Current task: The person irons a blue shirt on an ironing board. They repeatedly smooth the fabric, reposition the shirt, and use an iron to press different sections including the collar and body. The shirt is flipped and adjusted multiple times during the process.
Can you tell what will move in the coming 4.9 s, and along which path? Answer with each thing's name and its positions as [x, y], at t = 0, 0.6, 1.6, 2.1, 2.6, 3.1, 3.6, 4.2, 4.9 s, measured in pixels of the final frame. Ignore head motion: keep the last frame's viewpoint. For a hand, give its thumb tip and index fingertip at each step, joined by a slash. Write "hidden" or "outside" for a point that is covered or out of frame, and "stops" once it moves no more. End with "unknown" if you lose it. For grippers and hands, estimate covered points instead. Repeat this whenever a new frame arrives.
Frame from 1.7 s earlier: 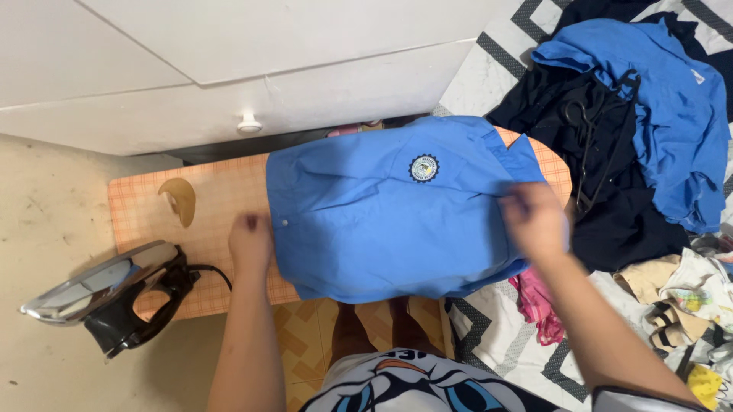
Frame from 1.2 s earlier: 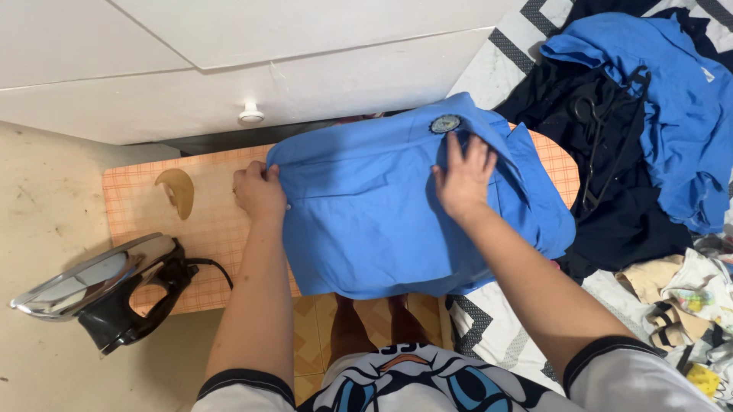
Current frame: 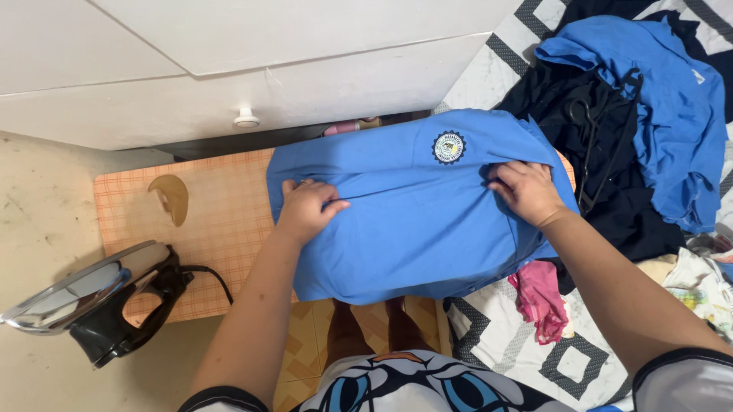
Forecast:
black and chrome iron: [103, 300] [103, 300] [103, 300] [103, 300] [103, 300] [103, 300] [111, 301] [178, 280] [241, 243]
left hand: [347, 205]/[331, 207] [328, 203]/[312, 209] [335, 210]/[298, 188] [274, 182]/[245, 168] [351, 240]/[323, 213] [319, 260]/[296, 232] [176, 294]/[157, 296] [205, 251]/[196, 257] [258, 248]/[237, 244]
right hand: [491, 191]/[490, 176] [497, 181]/[494, 179] [437, 165]/[455, 139] [425, 171]/[439, 147] [402, 236]/[411, 199] [428, 225]/[447, 187] [363, 265]/[379, 220] [364, 268]/[398, 201] [369, 271]/[400, 207]

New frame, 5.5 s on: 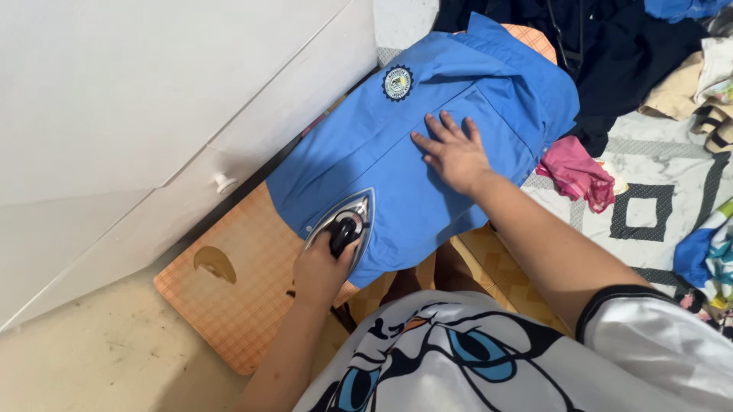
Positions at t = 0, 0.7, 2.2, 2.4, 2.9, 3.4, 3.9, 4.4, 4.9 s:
blue shirt with round badge: [418, 151] [428, 152] [443, 135] [441, 136] [441, 134] [447, 128] [440, 128] [438, 131] [432, 134]
black and chrome iron: [339, 238] [401, 174] [463, 100] [474, 77] [451, 106] [454, 104] [470, 101] [463, 112] [420, 160]
left hand: [357, 240]/[333, 242] [409, 180]/[381, 186] [454, 116]/[425, 126] [469, 95]/[439, 106] [443, 123]/[414, 135] [448, 124]/[421, 132] [468, 123]/[440, 124] [458, 136]/[428, 144] [429, 175]/[399, 175]
right hand: [427, 160]/[414, 136] [483, 99]/[498, 62] [490, 36]/[510, 33] [491, 32]/[512, 30] [485, 35]/[507, 23] [516, 56]/[509, 17] [505, 61]/[509, 6] [519, 61]/[525, 16] [522, 56]/[534, 37]

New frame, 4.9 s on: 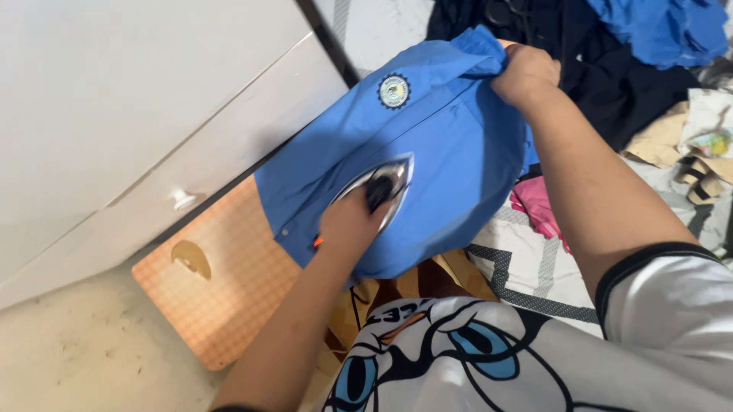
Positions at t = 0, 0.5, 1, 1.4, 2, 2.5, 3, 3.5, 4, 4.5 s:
blue shirt with round badge: [401, 160] [392, 172] [397, 167] [403, 165] [410, 157] [408, 160] [409, 160] [411, 160] [391, 161] [394, 168]
black and chrome iron: [366, 204] [363, 215] [417, 182] [281, 281] [334, 238] [224, 311] [194, 321] [126, 338] [161, 365] [160, 366]
left hand: [392, 205]/[365, 203] [390, 221]/[363, 214] [453, 180]/[428, 174] [311, 287]/[290, 280] [372, 236]/[346, 231] [236, 298]/[221, 302] [194, 312]/[185, 318] [147, 342]/[137, 349] [207, 355]/[204, 357] [265, 295]/[260, 294]
right hand: [492, 84]/[505, 65] [465, 91]/[478, 79] [471, 94]/[469, 63] [477, 83]/[484, 65] [478, 76]/[486, 60] [472, 76]/[480, 50] [464, 45]/[483, 42] [460, 45]/[485, 55] [454, 39]/[480, 45] [453, 96]/[479, 57]

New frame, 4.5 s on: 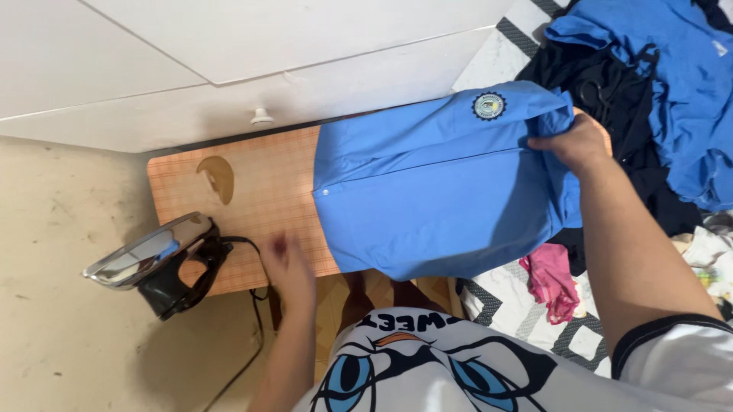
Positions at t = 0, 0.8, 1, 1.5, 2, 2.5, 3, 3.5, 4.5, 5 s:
black and chrome iron: [160, 263] [160, 263] [160, 263] [160, 263] [160, 263] [160, 263] [160, 263] [160, 263] [280, 203] [308, 188]
left hand: [290, 239]/[282, 237] [332, 202]/[316, 207] [336, 166]/[322, 168] [315, 173]/[298, 169] [385, 209]/[346, 162] [324, 185]/[302, 184] [343, 193]/[324, 179] [300, 288]/[285, 275] [285, 208]/[272, 190] [329, 201]/[308, 191]
right hand: [534, 146]/[566, 126] [538, 188]/[581, 122] [538, 162]/[565, 121] [536, 146]/[564, 119] [427, 186]/[452, 139] [444, 172]/[459, 138] [427, 185]/[436, 153] [339, 206]/[330, 173] [453, 196]/[451, 177] [446, 161]/[432, 146]

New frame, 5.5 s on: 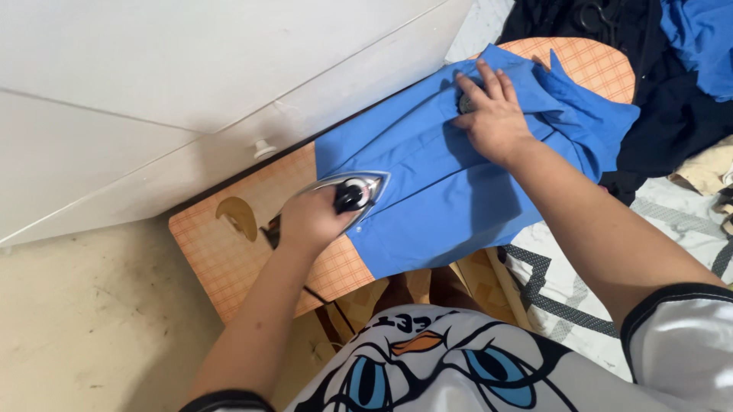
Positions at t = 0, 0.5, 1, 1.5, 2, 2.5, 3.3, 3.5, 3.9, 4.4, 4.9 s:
blue shirt with round badge: [464, 160] [461, 165] [449, 172] [449, 170] [451, 171] [450, 169] [462, 166] [459, 169] [450, 174] stops
black and chrome iron: [332, 206] [381, 178] [392, 173] [391, 173] [399, 168] [396, 165] [327, 216] [345, 209] [411, 180] [455, 164] [444, 159]
left hand: [359, 209]/[335, 205] [410, 182]/[385, 176] [418, 175]/[390, 171] [415, 174]/[390, 171] [419, 170]/[396, 164] [414, 166]/[394, 158] [342, 227]/[321, 221] [360, 216]/[338, 208] [432, 189]/[411, 180] [467, 176]/[448, 162] [459, 167]/[435, 159]
right hand: [470, 133]/[453, 125] [473, 124]/[456, 123] [484, 115]/[465, 110] [492, 116]/[468, 114] [502, 120]/[472, 112] [500, 125]/[475, 110] [538, 129]/[561, 89] [533, 131]/[577, 68] [561, 114]/[571, 68] [553, 110]/[566, 77] [545, 107]/[574, 71]

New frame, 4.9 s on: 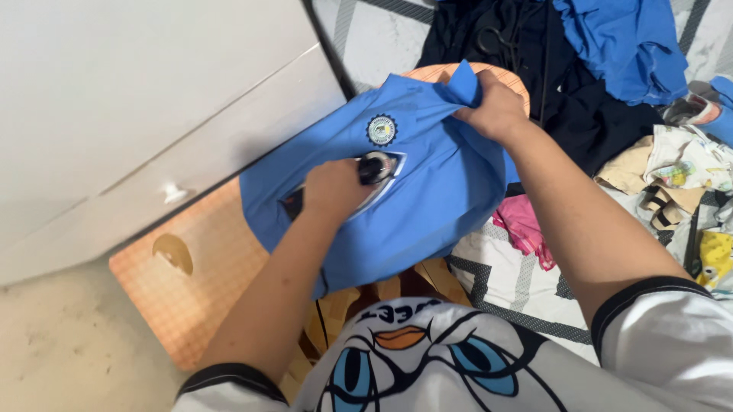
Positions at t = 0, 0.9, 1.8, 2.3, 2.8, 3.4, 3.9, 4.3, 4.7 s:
blue shirt with round badge: [384, 183] [403, 162] [399, 169] [398, 171] [400, 169] [401, 163] [395, 169] [393, 167] [406, 162]
black and chrome iron: [348, 183] [103, 305] [140, 338] stops
left hand: [377, 184]/[355, 179] [144, 300]/[132, 302] [240, 321]/[221, 335] [282, 243]/[287, 246] [227, 221]/[232, 217] [228, 201]/[237, 198] [262, 226]/[269, 231] [254, 220]/[258, 221] [307, 277]/[286, 263]
right hand: [454, 117]/[477, 80] [432, 171]/[432, 163] [498, 129]/[533, 89] [521, 107]/[510, 107] [533, 41]/[509, 37] [522, 5]/[494, 27] [507, 86]/[500, 89] [517, 66]/[514, 69] [516, 100]/[519, 90]

